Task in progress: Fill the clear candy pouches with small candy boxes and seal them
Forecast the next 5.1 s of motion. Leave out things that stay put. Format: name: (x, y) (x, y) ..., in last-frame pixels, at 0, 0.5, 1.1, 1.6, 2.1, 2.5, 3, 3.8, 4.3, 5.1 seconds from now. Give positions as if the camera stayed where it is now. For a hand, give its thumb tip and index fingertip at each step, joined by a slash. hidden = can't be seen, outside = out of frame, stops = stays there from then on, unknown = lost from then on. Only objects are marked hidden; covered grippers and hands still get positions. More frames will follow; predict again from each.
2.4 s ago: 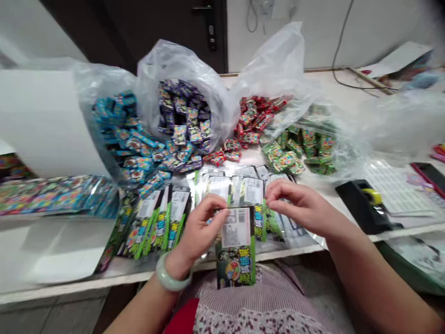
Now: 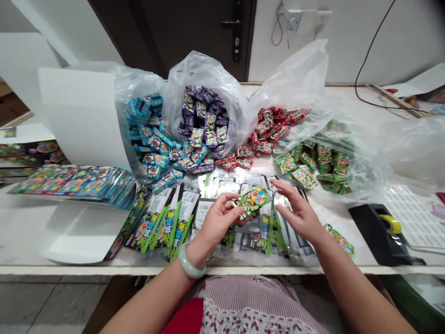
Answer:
printed black and green candy pouch: (217, 221) (217, 221) (243, 219) (239, 214) (244, 219) (232, 209) (218, 204) (204, 209) (210, 211) (211, 217)
small green candy box: (252, 201) (251, 201) (300, 198) (273, 211) (268, 219) hidden hidden hidden hidden hidden
small red candy box: hidden hidden hidden hidden hidden hidden (253, 138) (259, 179) (255, 196) (240, 211)
left hand: (247, 208)/(240, 199) (247, 209)/(238, 203) (246, 233)/(247, 196) (235, 233)/(241, 194) (236, 243)/(242, 200) (229, 229)/(233, 193) (212, 220)/(212, 186) (203, 224)/(200, 191) (207, 229)/(205, 196) (208, 239)/(211, 202)
right hand: (272, 209)/(270, 188) (249, 213)/(258, 183) (291, 211)/(296, 184) (275, 226)/(267, 199) (271, 234)/(257, 203) (250, 224)/(250, 191) (250, 143)/(254, 137) (267, 182)/(266, 176) (257, 207)/(262, 186) (250, 223)/(228, 200)

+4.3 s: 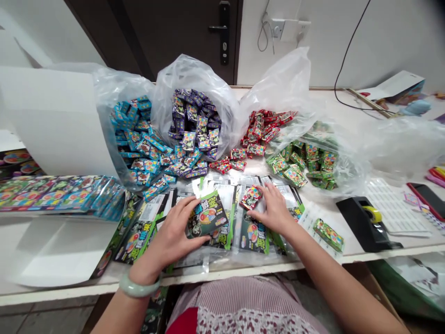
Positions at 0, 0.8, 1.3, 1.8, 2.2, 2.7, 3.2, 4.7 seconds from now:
printed black and green candy pouch: (207, 216) (209, 222) (206, 220) (182, 220) (176, 218) (192, 221) (200, 220) (168, 221)
small red candy box: (250, 198) (237, 214) hidden hidden hidden hidden hidden hidden
small purple candy box: hidden hidden hidden (203, 144) (211, 163) (234, 197) (225, 209) hidden
left hand: (205, 235)/(201, 201) (206, 245)/(208, 207) (206, 240)/(200, 203) (182, 242)/(169, 205) (176, 238)/(164, 205) (192, 242)/(186, 207) (197, 243)/(193, 206) (171, 240)/(158, 207)
right hand: (253, 209)/(257, 188) (248, 225)/(225, 203) (226, 215)/(216, 200) (201, 153)/(199, 146) (215, 157)/(214, 157) (236, 213)/(231, 185) (235, 221)/(215, 200) (212, 156)/(213, 155)

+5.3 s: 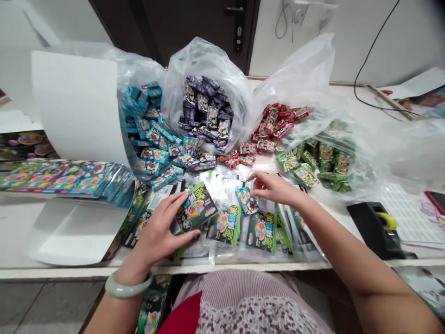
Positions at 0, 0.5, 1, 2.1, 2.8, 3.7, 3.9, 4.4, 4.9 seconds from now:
printed black and green candy pouch: (195, 208) (212, 215) (222, 213) (239, 234) (244, 254) (242, 255) (243, 252) (250, 238) (253, 239)
small blue candy box: (246, 200) (255, 197) (241, 207) hidden hidden hidden hidden hidden hidden
left hand: (197, 227)/(191, 193) (209, 236)/(208, 199) (218, 237)/(216, 200) (228, 220)/(218, 193) (238, 223)/(237, 221) (235, 230)/(238, 224) (234, 228)/(239, 225) (235, 214)/(238, 211) (238, 213)/(241, 211)
right hand: (246, 196)/(244, 183) (255, 213)/(247, 182) (238, 231)/(232, 187) (253, 209)/(256, 194) (256, 224)/(258, 222) (257, 228)/(255, 228) (259, 224)/(256, 222) (336, 208)/(330, 203) (346, 213)/(348, 219)

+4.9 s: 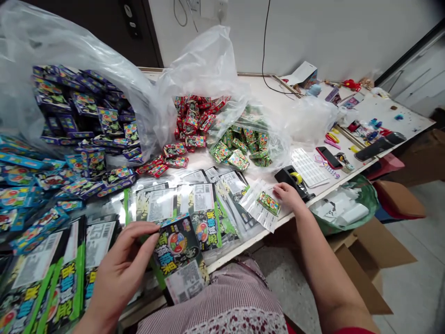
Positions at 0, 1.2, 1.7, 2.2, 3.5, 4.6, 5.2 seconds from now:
printed black and green candy pouch: (179, 258) (169, 269) hidden hidden hidden hidden hidden
printed black and green candy pouch: hidden hidden hidden hidden (192, 229) (130, 219) (119, 233)
left hand: (154, 237)/(158, 232) (166, 238)/(155, 232) unknown
right hand: (272, 186)/(275, 190) (168, 225)/(171, 222) (163, 219)/(160, 215) (165, 230)/(170, 226) (195, 180)/(197, 181) (136, 207)/(134, 212) (130, 224)/(139, 216)

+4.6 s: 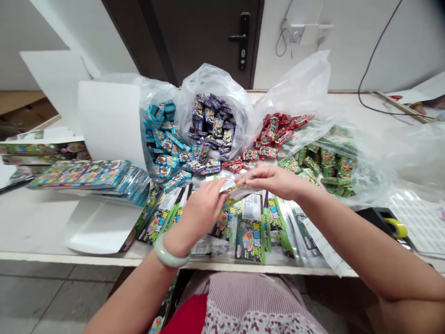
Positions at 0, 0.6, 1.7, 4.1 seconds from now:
printed black and green candy pouch: (235, 190) (224, 196) (244, 250) hidden
left hand: (226, 194)/(230, 181) (221, 187)/(225, 187) (232, 211)/(233, 211) unknown
right hand: (244, 184)/(240, 186) (234, 193)/(235, 191) (263, 213)/(260, 216) (343, 212)/(341, 214)

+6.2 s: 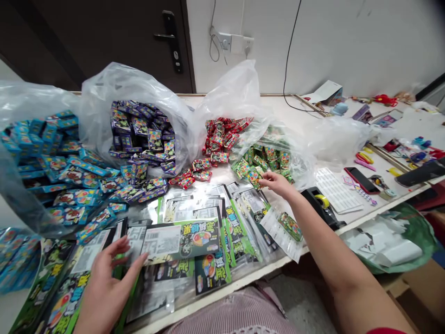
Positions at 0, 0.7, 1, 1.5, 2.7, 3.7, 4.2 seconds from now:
printed black and green candy pouch: (182, 241) (170, 252) (170, 252) (188, 247) (191, 243) (158, 235) (143, 239)
small green candy box: (253, 176) (210, 211) (208, 225) (223, 225) (224, 232) hidden hidden
small red candy box: hidden hidden hidden hidden (211, 166) (214, 160) (214, 182)
left hand: (147, 250)/(131, 238) (208, 207)/(205, 191) (197, 216)/(204, 198) (206, 241)/(202, 205) (188, 273)/(189, 222) (159, 255)/(141, 217) (148, 257)/(128, 219)
right hand: (258, 181)/(259, 181) (212, 229)/(213, 218) (210, 247)/(200, 204) (224, 238)/(213, 208) (226, 250)/(205, 219) (216, 162)/(218, 158) (220, 180)/(216, 176)

